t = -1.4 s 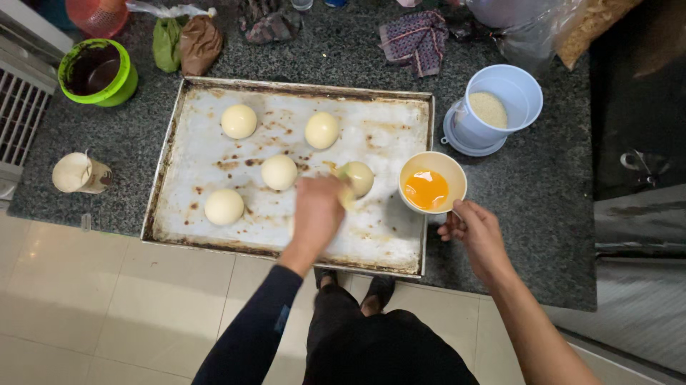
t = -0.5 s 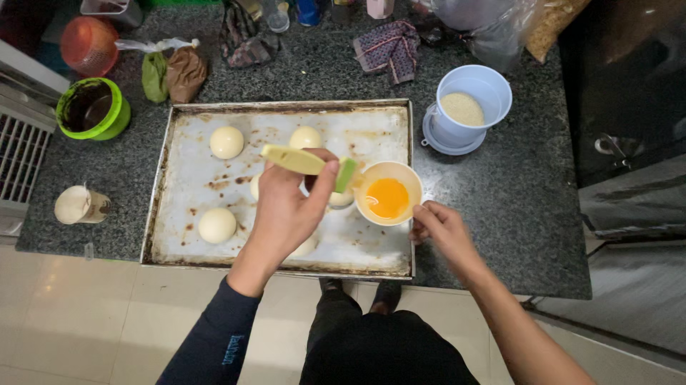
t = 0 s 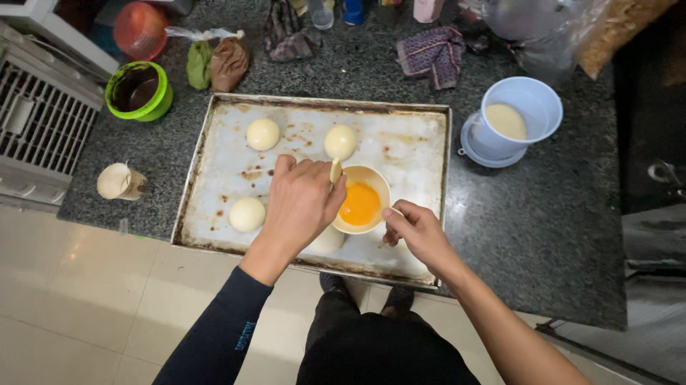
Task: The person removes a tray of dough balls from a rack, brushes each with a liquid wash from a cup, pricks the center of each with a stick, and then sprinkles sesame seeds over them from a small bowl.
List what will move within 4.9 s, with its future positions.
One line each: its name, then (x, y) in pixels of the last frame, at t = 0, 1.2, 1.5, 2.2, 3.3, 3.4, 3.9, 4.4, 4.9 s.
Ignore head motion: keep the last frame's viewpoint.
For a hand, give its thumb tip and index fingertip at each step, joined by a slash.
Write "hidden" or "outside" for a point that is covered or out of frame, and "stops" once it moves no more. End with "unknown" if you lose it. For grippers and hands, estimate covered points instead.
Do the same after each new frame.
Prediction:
cream cup of egg wash: (359, 199) (369, 168) (365, 168) (362, 176) (370, 190) (369, 193) (373, 197) (372, 198) (366, 192)
yellow and green pastry brush: (336, 174) (251, 139) (250, 141) (284, 220) (287, 224) (281, 212) (289, 204) (299, 223) (299, 220)
left hand: (343, 179)/(331, 181) (255, 131)/(255, 141) (254, 133)/(255, 145) (276, 222)/(288, 214) (278, 222)/(290, 216) (276, 214)/(286, 208) (279, 205)/(290, 197) (290, 218)/(290, 215) (290, 218)/(290, 217)
right hand: (386, 211)/(390, 231) (389, 187)/(384, 204) (386, 187)/(380, 203) (383, 197)/(377, 212) (389, 212)/(381, 228) (390, 216)/(383, 230) (393, 222)/(386, 238) (391, 225)/(383, 238) (383, 217)/(376, 232)

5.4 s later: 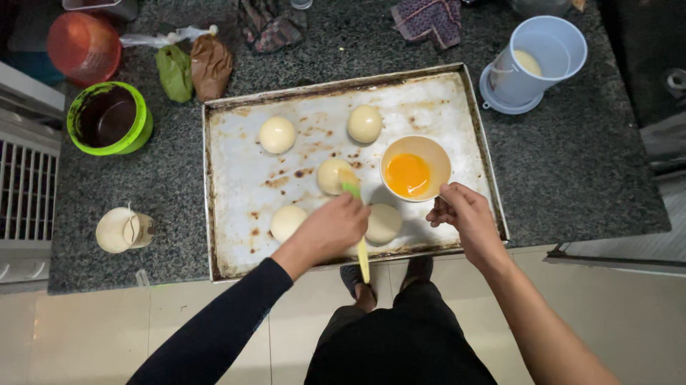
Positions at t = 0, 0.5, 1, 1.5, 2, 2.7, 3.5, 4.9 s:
cream cup of egg wash: (415, 168) (399, 171) (403, 170) (404, 178) (369, 188) (326, 199) (334, 165) (331, 175)
yellow and green pastry brush: (358, 225) (347, 239) (339, 225) (337, 200) (342, 171) (296, 214) (199, 221) (293, 268)
left hand: (352, 228)/(352, 224) (344, 237)/(349, 230) (335, 228)/(341, 214) (340, 202)/(344, 194) (359, 172)/(350, 178) (296, 210)/(288, 199) (202, 213)/(207, 220) (297, 271)/(296, 265)
right hand: (444, 188)/(439, 205) (428, 186)/(423, 203) (433, 186)/(430, 204) (436, 188)/(434, 207) (402, 193)/(409, 211) (359, 202)/(367, 218) (366, 172)/(371, 189) (367, 178)/(372, 194)

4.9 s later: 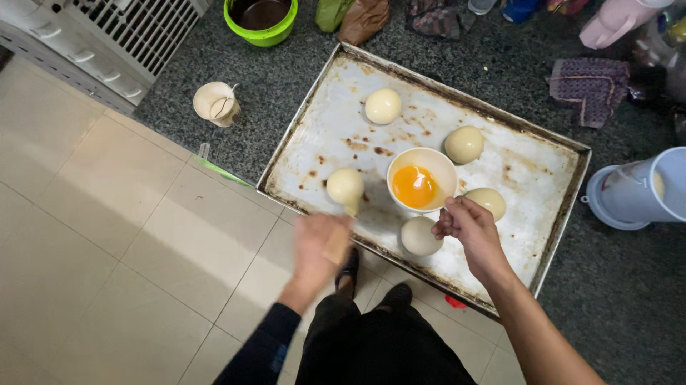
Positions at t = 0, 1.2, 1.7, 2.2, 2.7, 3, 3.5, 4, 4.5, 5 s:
cream cup of egg wash: (421, 180) (454, 195) (463, 198) (462, 201) (454, 195) (448, 195) (433, 193) (431, 196) (444, 208) (463, 230)
yellow and green pastry brush: (342, 233) (376, 251) (379, 258) (385, 249) (386, 232) (376, 257) (333, 228) (296, 212) (353, 220) (457, 223)
left hand: (343, 238)/(346, 233) (370, 253)/(370, 252) (373, 256)/(372, 254) (376, 242)/(373, 241) (377, 231)/(374, 230) (374, 256)/(370, 253) (343, 224)/(345, 214) (307, 207)/(305, 203) (344, 220)/(353, 205) (480, 230)/(475, 224)
right hand: (452, 201)/(445, 218) (482, 219)/(475, 235) (490, 224)/(483, 240) (489, 225)/(481, 241) (480, 220)/(475, 238) (475, 218)/(470, 236) (463, 216)/(457, 231) (459, 216)/(454, 233) (472, 230)/(468, 247) (493, 254)/(483, 267)

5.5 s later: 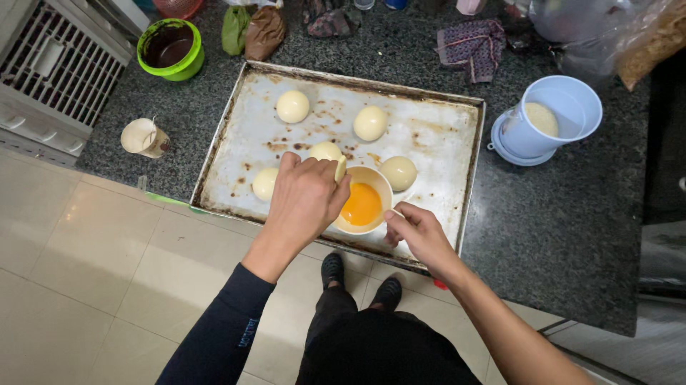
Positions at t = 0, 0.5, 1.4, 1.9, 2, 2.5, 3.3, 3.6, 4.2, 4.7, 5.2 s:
cream cup of egg wash: (361, 200) (371, 192) (408, 187) (415, 180) (410, 181) (406, 185) (414, 189) (423, 189) (438, 194) (445, 199) (439, 200)
yellow and green pastry brush: (341, 173) (281, 150) (309, 169) (285, 214) (303, 226) (370, 258) (365, 253) (338, 213) (376, 263) (383, 261) (384, 246)
left hand: (348, 178)/(333, 182) (300, 145)/(300, 146) (313, 161)/(310, 173) (294, 210)/(296, 206) (313, 224)/(313, 220) (361, 251)/(361, 243) (356, 249)/(359, 239) (341, 215)/(342, 207) (369, 256)/(372, 250) (376, 259)/(374, 254) (377, 247)/(372, 246)
right hand: (389, 214)/(390, 232) (400, 209)/(397, 226) (430, 213)/(422, 227) (440, 200)/(436, 216) (437, 200)/(435, 215) (436, 199)/(436, 215) (444, 205)/(443, 222) (452, 207)/(451, 226) (466, 213)/(464, 228) (472, 217)/(469, 232) (467, 218)/(463, 234)

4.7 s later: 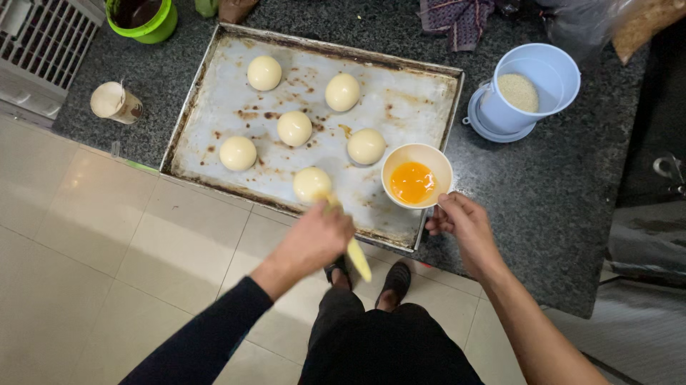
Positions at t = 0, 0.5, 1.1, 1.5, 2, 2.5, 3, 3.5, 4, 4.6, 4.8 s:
cream cup of egg wash: (416, 176) (410, 177) (396, 171) (377, 164) (360, 158) (385, 161) (434, 188) (503, 226) (523, 238) (533, 231) (533, 231)
yellow and green pastry brush: (346, 237) (349, 222) (339, 207) (277, 191) (303, 221) (327, 212) (365, 228) (502, 211) (540, 258) (542, 235) (542, 235)
left hand: (340, 235)/(339, 230) (342, 223)/(338, 221) (335, 214)/(331, 212) (285, 200)/(285, 189) (304, 211)/(302, 214) (316, 211)/(324, 199) (355, 226)/(358, 221) (519, 222)/(528, 203) (523, 282)/(561, 262) (316, 185)/(308, 156) (179, 155)/(167, 140)
right hand: (442, 196)/(438, 212) (436, 198)/(432, 213) (423, 191)/(421, 209) (403, 181)/(401, 198) (386, 174)/(385, 190) (412, 177)/(410, 195) (462, 207)/(453, 221) (532, 249)/(517, 261) (553, 264)/(548, 271) (474, 140)/(473, 145) (364, 103)/(370, 107)

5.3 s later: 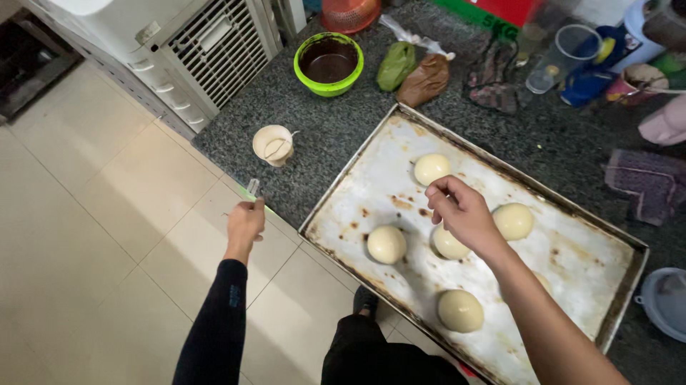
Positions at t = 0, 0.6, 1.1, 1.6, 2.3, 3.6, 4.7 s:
thin wooden stick: hidden hidden hidden hidden (492, 210) (494, 191) (487, 202)
left hand: (261, 199)/(261, 212) (384, 210)/(377, 213) (458, 213)/(457, 210) (461, 190)/(463, 188) (491, 193)/(491, 190) (492, 173)/(494, 171) (492, 193)/(495, 190)
right hand: (431, 193)/(428, 196) (404, 204)/(400, 195) (470, 223)/(467, 227) (492, 235)/(485, 240) (509, 234)/(499, 224) (500, 227)/(491, 231) (500, 213)/(484, 212)

